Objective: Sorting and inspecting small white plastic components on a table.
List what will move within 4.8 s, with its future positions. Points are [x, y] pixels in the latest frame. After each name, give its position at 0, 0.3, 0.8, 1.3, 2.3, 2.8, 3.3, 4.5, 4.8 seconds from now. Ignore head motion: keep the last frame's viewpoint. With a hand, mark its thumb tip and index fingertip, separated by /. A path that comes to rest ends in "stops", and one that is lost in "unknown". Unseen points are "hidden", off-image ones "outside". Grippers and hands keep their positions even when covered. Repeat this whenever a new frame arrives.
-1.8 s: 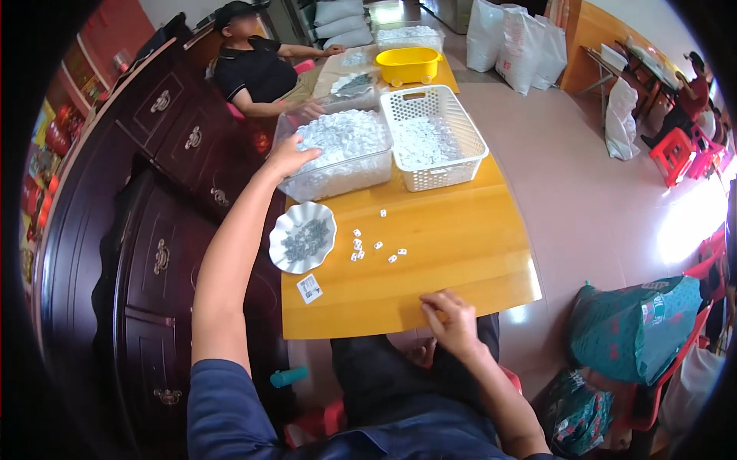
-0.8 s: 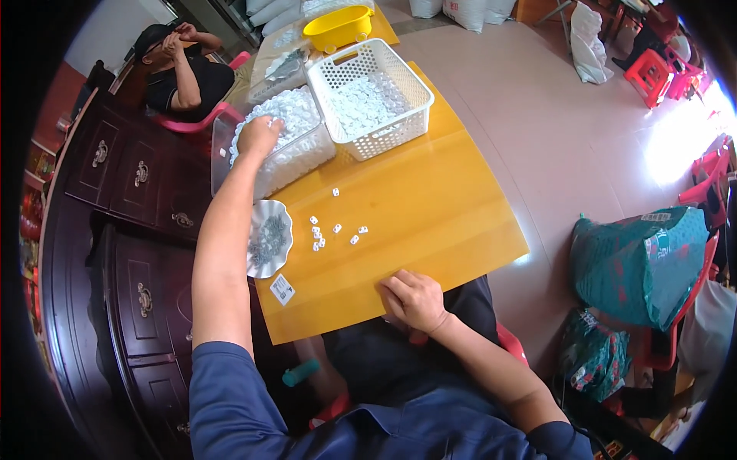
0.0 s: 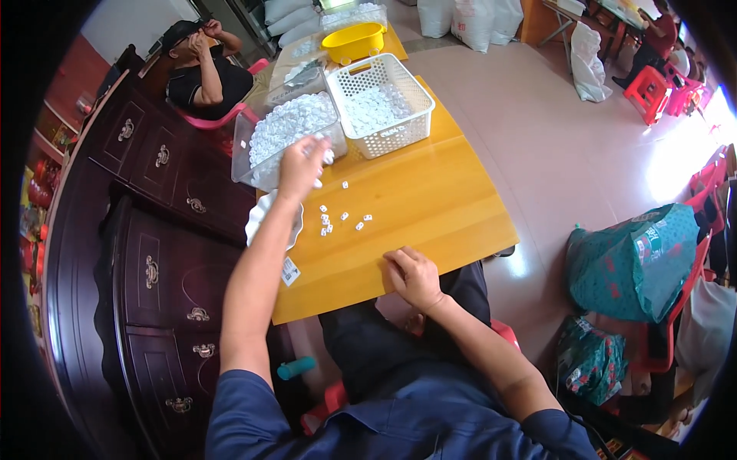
handful of white plastic components: [322, 154] [368, 198] [373, 218] [365, 225] stops
handful of white plastic components: hidden hidden hidden hidden hidden hidden hidden [320, 110] [299, 100]
left hand: [328, 140]/[325, 148] [379, 196]/[371, 198] [388, 222]/[379, 216] [343, 214]/[339, 197] [362, 223]/[352, 197] [356, 231]/[344, 209] [335, 186]/[325, 167] [324, 112]/[318, 107] [308, 98]/[299, 99]
right hand: [391, 266]/[390, 257] [403, 268]/[402, 253] [432, 284]/[425, 277] stops

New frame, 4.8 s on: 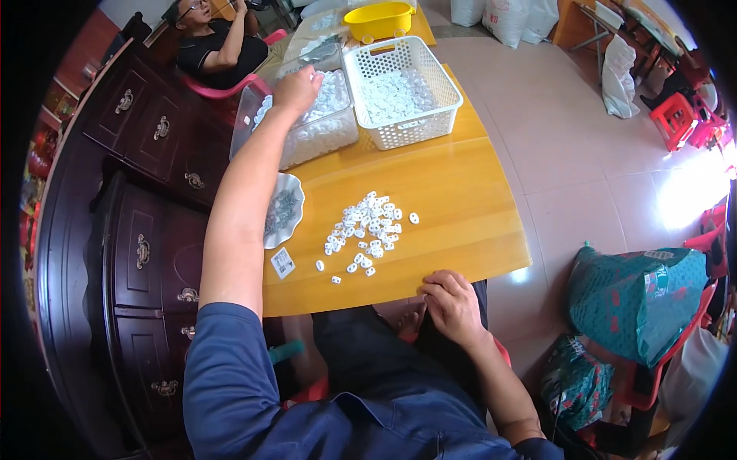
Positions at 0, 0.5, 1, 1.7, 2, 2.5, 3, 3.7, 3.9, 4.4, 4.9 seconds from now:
handful of white plastic components: [312, 77] [325, 159] [339, 213] [342, 223] [339, 218] [340, 227] hidden hidden hidden hidden hidden
left hand: [322, 76]/[313, 77] [341, 154]/[333, 157] [345, 205]/[340, 203] [353, 234]/[357, 224] [348, 230]/[352, 222] [367, 244]/[375, 227] [292, 215]/[288, 204] [281, 210]/[279, 204] [280, 218]/[271, 205] [261, 201]/[263, 195] [263, 205]/[265, 200]

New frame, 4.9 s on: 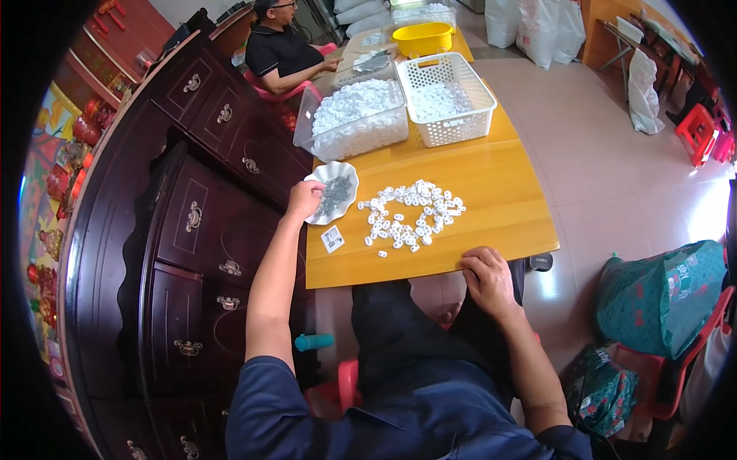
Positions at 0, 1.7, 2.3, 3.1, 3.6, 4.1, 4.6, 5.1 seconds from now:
pinch of small metal springs: hidden hidden [336, 191] [330, 190] [326, 186] [407, 205] [409, 209] [410, 211]
left hand: [318, 191]/[321, 187] [346, 185]/[351, 172] [338, 203]/[335, 182] [333, 193]/[333, 187] [330, 188]/[331, 182] [402, 207]/[407, 202] [402, 208]/[408, 201] [358, 192]/[359, 186]

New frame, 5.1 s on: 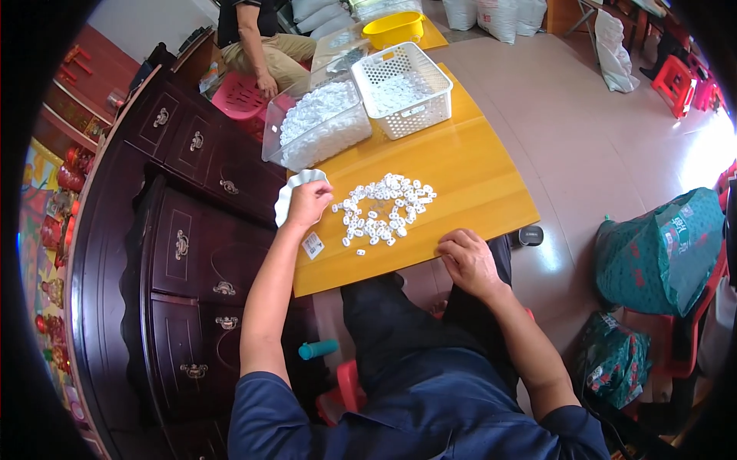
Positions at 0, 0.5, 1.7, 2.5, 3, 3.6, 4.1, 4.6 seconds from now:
small white plastic component: [360, 252] [360, 252] [357, 254] [399, 303] [403, 301] hidden hidden [406, 310]
left hand: [330, 196]/[331, 190] [352, 204]/[352, 201] [365, 249]/[364, 246] [400, 288]/[402, 281] [398, 291]/[402, 285] [398, 309]/[390, 272] [401, 307]/[391, 269] [402, 299]/[403, 296]
right hand: [449, 256]/[444, 252] [451, 255]/[446, 251] [444, 262]/[441, 257] [408, 300]/[409, 292] [416, 290]/[421, 289] [410, 307]/[410, 309] [407, 309]/[410, 312] [408, 299]/[410, 301]

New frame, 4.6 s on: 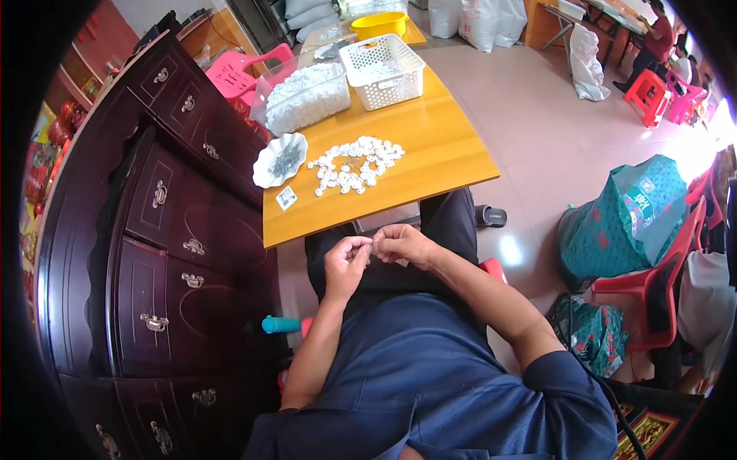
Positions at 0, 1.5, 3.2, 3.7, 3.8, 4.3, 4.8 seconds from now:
small white plastic component: [373, 246] [375, 241] [381, 230] [379, 225] [379, 225] [368, 228] [385, 223]
small white plastic component: hidden [323, 192] [323, 192] [323, 192] [323, 192] [323, 192] [337, 203]
left hand: [369, 246]/[370, 243] [365, 242]/[367, 244] [296, 237]/[289, 221] unknown
right hand: [375, 246]/[377, 248] [377, 244]/[374, 236] [382, 232]/[381, 226] [380, 227]/[379, 223] [380, 227]/[380, 223] [379, 226]/[378, 222] [385, 224]/[384, 219]

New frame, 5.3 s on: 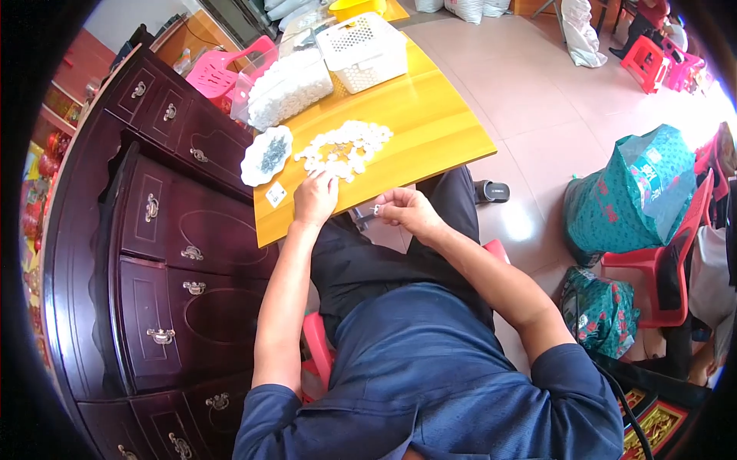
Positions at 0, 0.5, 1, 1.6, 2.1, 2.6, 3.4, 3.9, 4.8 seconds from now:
small white plastic component: [377, 209] [372, 215] [373, 219] [373, 220] [374, 220] [373, 223] [371, 226] [370, 227] [367, 219]
small white plastic component: [339, 205] [352, 212] [360, 217] [363, 219] [363, 220] [368, 224] [368, 227] [366, 227] [365, 219]
left hand: [336, 179]/[334, 174] [350, 213]/[352, 206] [361, 220]/[360, 211] [363, 223]/[363, 213] [363, 225]/[363, 213] [368, 230]/[368, 217] [376, 232]/[369, 217] [372, 231]/[369, 219] [369, 224]/[363, 224]
right hand: [379, 211]/[377, 206] [375, 215]/[373, 210] [375, 220]/[372, 215] [375, 222]/[372, 217] [376, 223]/[373, 218] [374, 224]/[373, 221] [373, 218]/[373, 222] [371, 219]/[373, 225] [370, 214]/[369, 219]

